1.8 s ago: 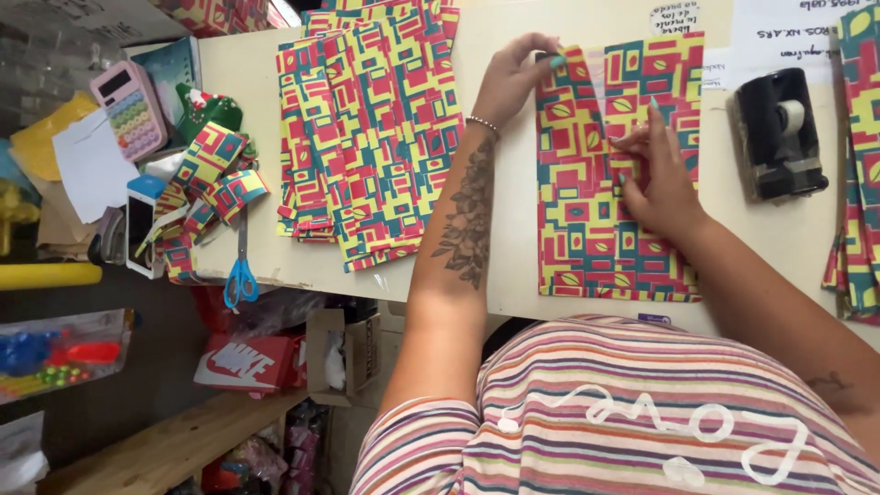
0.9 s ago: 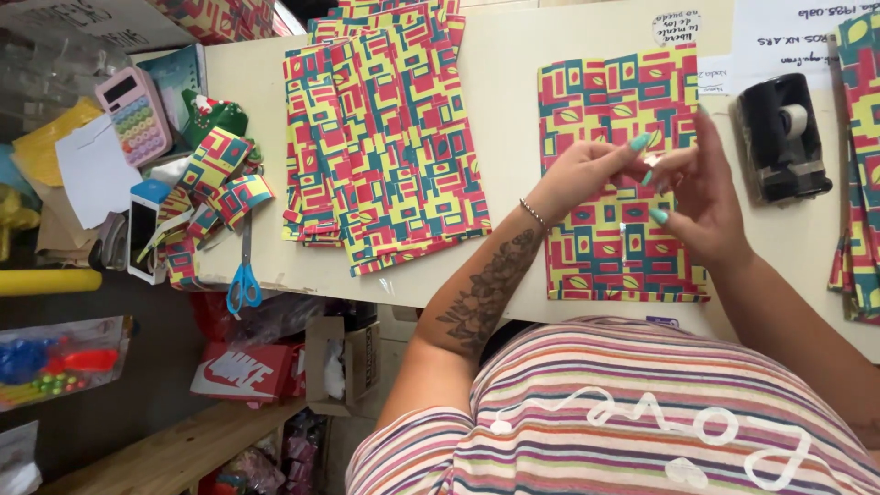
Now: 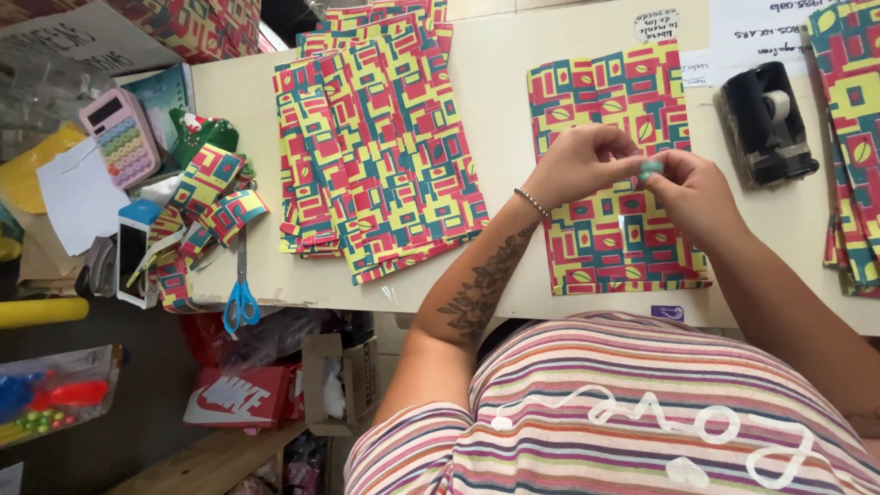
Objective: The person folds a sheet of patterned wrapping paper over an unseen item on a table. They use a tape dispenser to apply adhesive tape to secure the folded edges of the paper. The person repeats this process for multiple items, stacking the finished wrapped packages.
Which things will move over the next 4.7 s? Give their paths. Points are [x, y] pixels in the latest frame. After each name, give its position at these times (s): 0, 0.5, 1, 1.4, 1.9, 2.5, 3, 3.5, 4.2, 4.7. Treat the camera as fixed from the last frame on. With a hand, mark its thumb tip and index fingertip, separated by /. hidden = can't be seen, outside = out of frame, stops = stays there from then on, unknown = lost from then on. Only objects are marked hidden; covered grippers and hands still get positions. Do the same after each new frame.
left hand: [645, 162]/[632, 161] [616, 155]/[612, 158] [615, 153]/[611, 155] [615, 153]/[613, 156] [612, 158]/[614, 116] [604, 138]/[612, 113] [731, 177]/[737, 130] [759, 169]/[807, 134] [661, 137]/[681, 101] [605, 145]/[596, 101]
right hand: [637, 171]/[637, 179] [614, 179]/[618, 195] [614, 177]/[615, 196] [612, 179]/[614, 198] [620, 188]/[633, 210] [620, 185]/[641, 195] [807, 122]/[820, 133] [811, 173]/[811, 184] [766, 181]/[763, 176] [621, 105]/[640, 53]

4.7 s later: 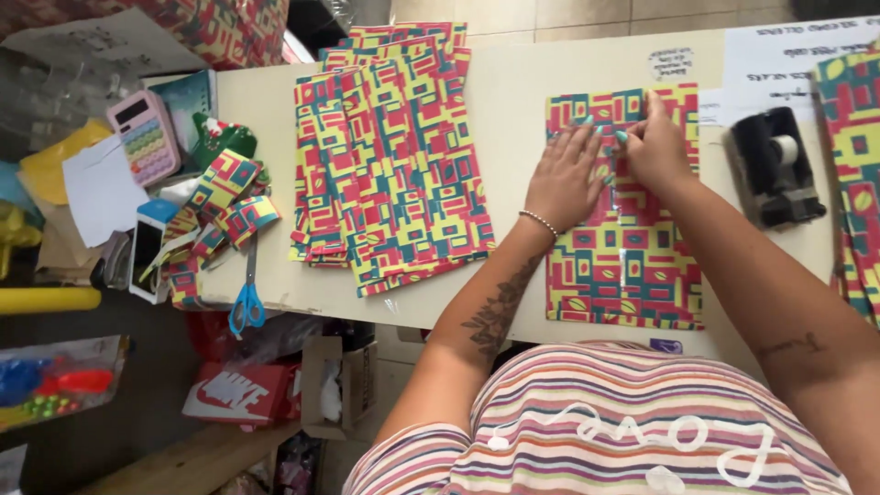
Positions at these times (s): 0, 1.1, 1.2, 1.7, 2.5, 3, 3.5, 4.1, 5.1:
folded patterned wrapping paper bag: [623, 208] [625, 208] [627, 211] [739, 197] outside hidden hidden outside outside
folded patterned wrapping paper bag: [410, 173] [410, 173] [410, 173] [410, 173] [419, 173] [422, 172] [551, 172] [629, 188] [626, 188]
left hand: [607, 178]/[600, 135] [606, 175]/[617, 130] [609, 177]/[622, 132] [536, 224]/[522, 170] [479, 254]/[482, 241] [498, 236]/[498, 220] [627, 279]/[632, 260] [753, 267]/[731, 257] [769, 222]/[803, 211]
right hand: [625, 140]/[646, 92] [649, 238]/[704, 225] [670, 288]/[723, 274] outside [849, 315]/[875, 292] [785, 262]/[821, 231] [658, 276]/[675, 229] [840, 204]/[846, 228] [810, 224]/[807, 220]

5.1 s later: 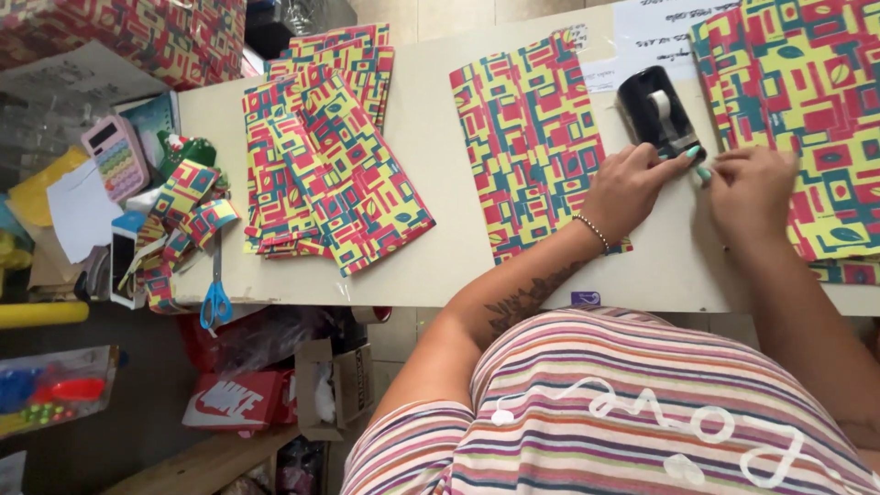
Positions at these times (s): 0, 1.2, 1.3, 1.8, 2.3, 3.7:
left hand: [664, 172]/[687, 156] [533, 253]/[523, 202] [531, 252]/[523, 201] [531, 252]/[535, 207] [535, 251]/[535, 205] [656, 166]/[673, 148]
right hand: [708, 171]/[706, 168] [549, 222]/[573, 175] [546, 219]/[570, 175] [541, 222]/[575, 177] [547, 228]/[587, 166] [701, 172]/[706, 175]

